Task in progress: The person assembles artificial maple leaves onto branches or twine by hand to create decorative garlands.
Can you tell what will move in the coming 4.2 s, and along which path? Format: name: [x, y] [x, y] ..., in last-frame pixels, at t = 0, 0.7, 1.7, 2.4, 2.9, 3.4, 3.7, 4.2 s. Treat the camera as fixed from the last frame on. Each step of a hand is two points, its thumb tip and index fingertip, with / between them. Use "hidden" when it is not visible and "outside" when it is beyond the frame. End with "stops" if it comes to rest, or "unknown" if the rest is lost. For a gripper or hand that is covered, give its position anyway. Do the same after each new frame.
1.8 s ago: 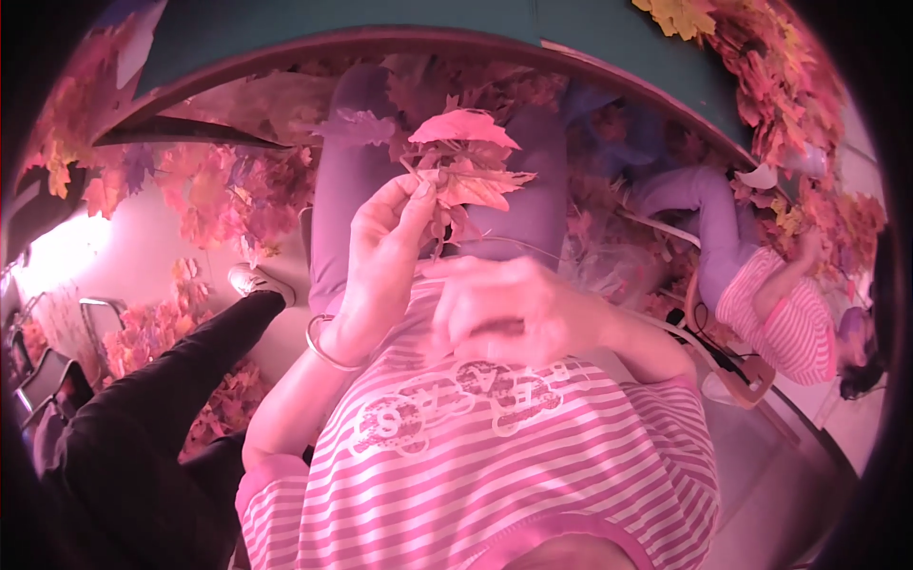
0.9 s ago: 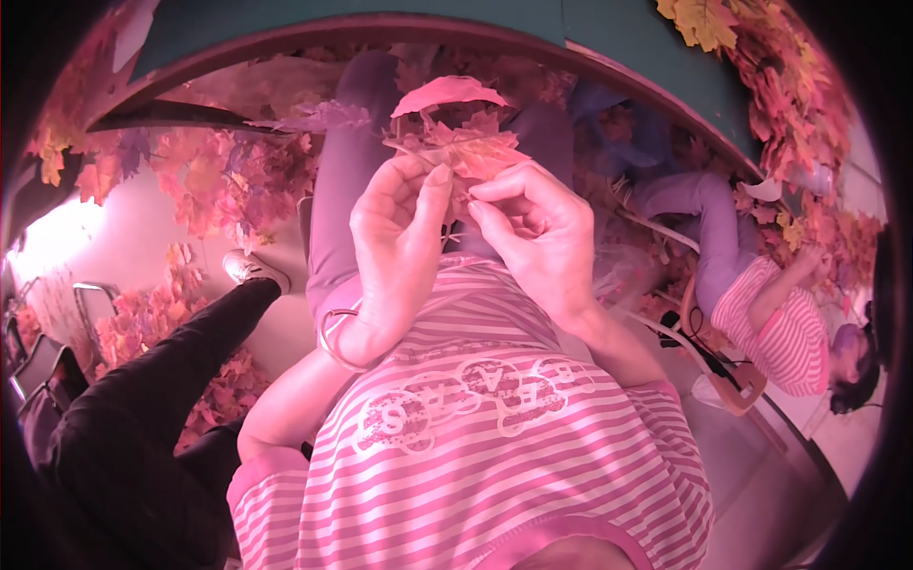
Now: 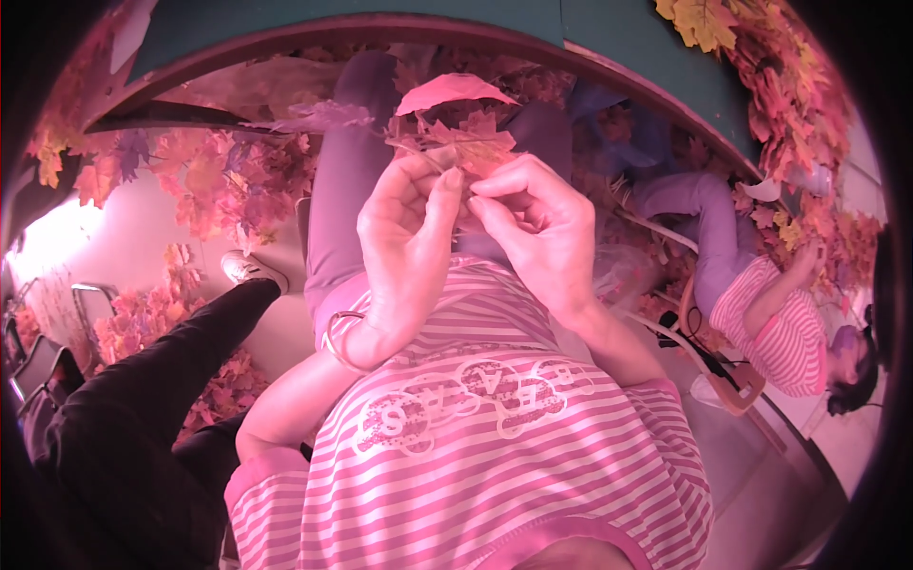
maple leaf garland branch: [445, 137] [450, 137] [471, 142] [442, 133] [438, 129] [431, 123] [429, 127] [464, 155]
yellow maple leaf sprig: hidden hidden outside [739, 9] [721, 40] [484, 244] [479, 251] hidden
left hand: [453, 173]/[451, 157] [460, 177]/[455, 155] [423, 172]/[432, 181] [426, 185]/[430, 169] [432, 188]/[442, 186] [425, 181]/[441, 174] [425, 184]/[438, 177] [432, 208]/[450, 206]
right hand: [477, 200]/[480, 191] [491, 204]/[489, 190] [723, 10]/[732, 15] outside unknown

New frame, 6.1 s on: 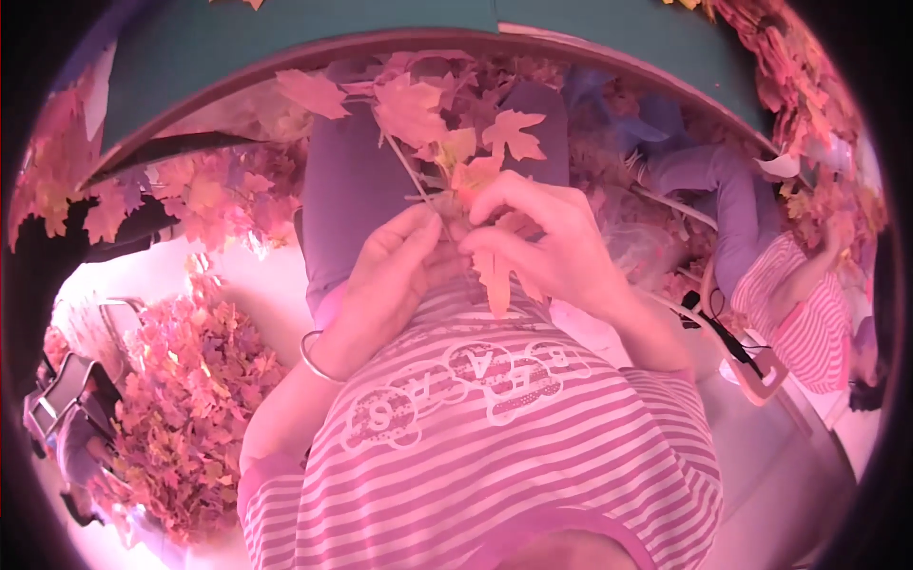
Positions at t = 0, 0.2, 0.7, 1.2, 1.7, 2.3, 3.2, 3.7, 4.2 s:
maple leaf garland branch: [425, 131] [402, 148] [372, 161] [374, 164] [368, 159] [372, 153] [461, 152] [461, 154] [473, 112]
yellow maple leaf sprig: [454, 151] [428, 190] [390, 190] [387, 160] [410, 165] [418, 169] [455, 141] [472, 164] hidden
yellow-orange maple leaf sprig: [494, 264] [457, 286] [387, 304] [418, 285] [419, 283] [431, 286] [481, 276] [471, 261] [505, 134]
left hand: [434, 215]/[458, 207] [400, 230]/[407, 210] [339, 248]/[343, 232] [355, 238]/[367, 221] [371, 241]/[380, 220] [376, 243]/[392, 229] [409, 229]/[424, 230] [413, 233]/[430, 253] [436, 191]/[447, 160]
right hand: [477, 248]/[483, 225] [438, 261]/[443, 238] [369, 272]/[360, 261] [405, 246]/[398, 235] [410, 244]/[399, 225] [417, 248]/[408, 230] [498, 193]/[498, 184] unknown

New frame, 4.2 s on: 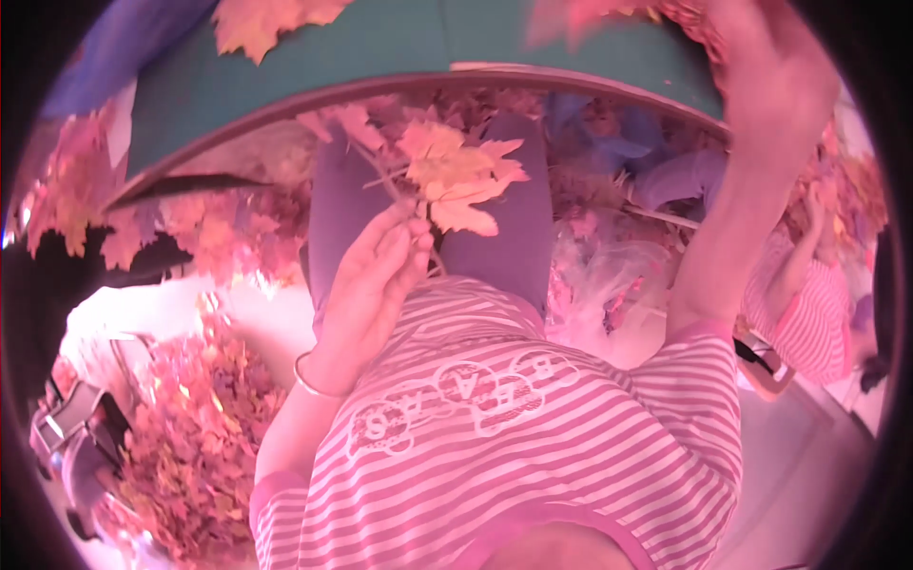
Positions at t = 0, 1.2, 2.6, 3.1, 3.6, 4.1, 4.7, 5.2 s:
maple leaf garland branch: [428, 164] [353, 183] [375, 181] [373, 168] [366, 177] [394, 161] [375, 172] [370, 169]
yellow-orange maple leaf sprig: [456, 178] [380, 166] hidden hidden hidden hidden hidden hidden
red speckled maple leaf sprig: [578, 17] [414, 311] [358, 193] [350, 167] [347, 171] [413, 144] [412, 148] [405, 140]
purple maple leaf sprig: hidden hidden hidden hidden outside [489, 69] [420, 270] [414, 273]
left hand: [402, 234]/[413, 206] [374, 238]/[357, 218] [338, 242]/[346, 242] [337, 222]/[343, 215] [329, 222]/[346, 222] [367, 221]/[374, 219] [355, 226]/[370, 227] [356, 225]/[371, 226]
right hand: [600, 29]/[617, 50] [404, 265]/[406, 252] outside unknown

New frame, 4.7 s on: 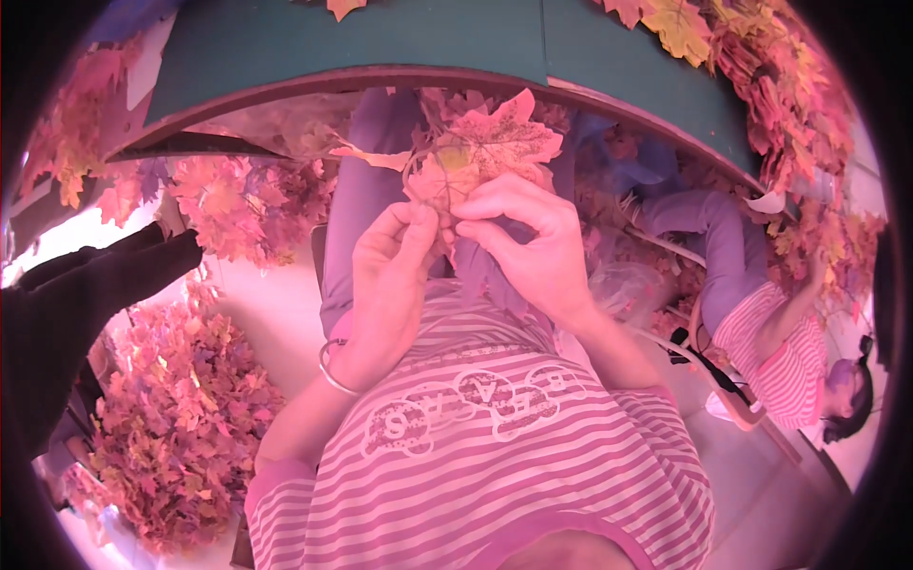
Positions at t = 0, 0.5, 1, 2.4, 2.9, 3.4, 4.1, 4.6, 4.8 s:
maple leaf garland branch: [454, 160] [449, 156] [447, 150] [462, 143] [392, 146] [417, 151] [442, 141] [429, 140] [427, 134]
red speckled maple leaf sprig: [499, 145] [494, 136] [481, 123] [465, 124] hidden hidden [432, 71] [409, 64] [407, 60]
purple maple leaf sprig: [488, 274] [482, 275] [481, 273] hidden hidden [416, 180] [474, 151] [467, 149] [463, 142]
orange maple leaf sprig: hidden hidden hidden hidden hidden outside [481, 264] [473, 266] [471, 260]
left hand: [421, 213]/[434, 217] [421, 211]/[435, 216] [416, 207]/[433, 212] [433, 215]/[442, 197] [367, 198]/[370, 193] [380, 191]/[386, 175] [429, 205]/[442, 187] [422, 205]/[434, 188] [415, 198]/[427, 182]
right hand: [467, 231]/[460, 212] [465, 225]/[460, 210] [466, 222]/[461, 207] [457, 197]/[444, 188] unknown

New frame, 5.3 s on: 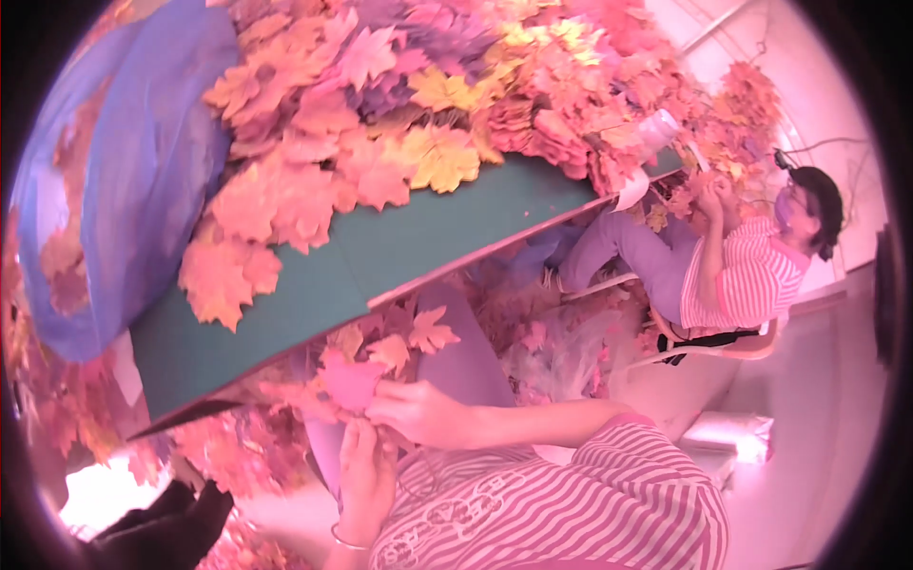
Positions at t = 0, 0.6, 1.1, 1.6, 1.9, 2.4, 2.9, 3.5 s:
maple leaf garland branch: [357, 373] [357, 366] [331, 375] [328, 372] [324, 386] [323, 388] [321, 378] [376, 376]
purple maple leaf sprig: [351, 382] hidden hidden [334, 353] [320, 369] [324, 380] [320, 373] hidden
yellow maple leaf sprig: [445, 90] [451, 90] [344, 262] [382, 452] [383, 457] [390, 459] [384, 451] [400, 417]
left hand: [363, 421]/[366, 421] [341, 437]/[365, 421] [331, 418]/[340, 402] [326, 421]/[342, 398] [331, 423]/[341, 411] [337, 419]/[348, 416] [340, 416]/[351, 418] [403, 467]/[397, 438]
right hand: [381, 422]/[377, 416] [475, 114]/[481, 113] [397, 232]/[401, 219] [368, 423]/[361, 415] [370, 425]/[363, 415] [374, 420]/[363, 416] [369, 415]/[359, 410] [560, 115]/[561, 111]

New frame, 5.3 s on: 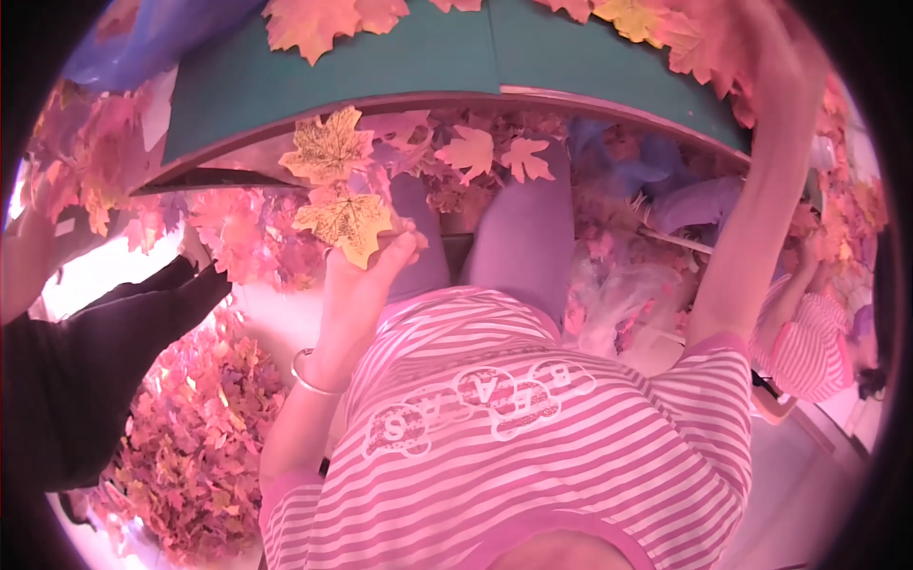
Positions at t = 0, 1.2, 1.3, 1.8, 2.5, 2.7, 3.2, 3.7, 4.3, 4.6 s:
maple leaf garland branch: [378, 178] [375, 176] [380, 171] [390, 182] [358, 175] [347, 180] [338, 167] [394, 170] stops
yellow maple leaf sprig: [340, 185] [334, 191] [339, 189] [345, 188] [302, 171] [299, 173] [326, 162] [348, 159] stops
red maple leaf sprig: hidden [432, 250] [432, 250] [453, 247] [392, 217] [381, 170] hidden hidden hidden hidden
large orange maple leaf sprig: hidden outside outside outside outside outside [392, 101] [476, 155] [476, 145] [475, 145]
left hand: [408, 237]/[409, 224] [410, 232]/[413, 232] [408, 233]/[413, 233] [411, 256]/[408, 240] [352, 228]/[356, 218] [344, 232]/[342, 220] [405, 244]/[401, 230] [401, 216]/[413, 211] stops

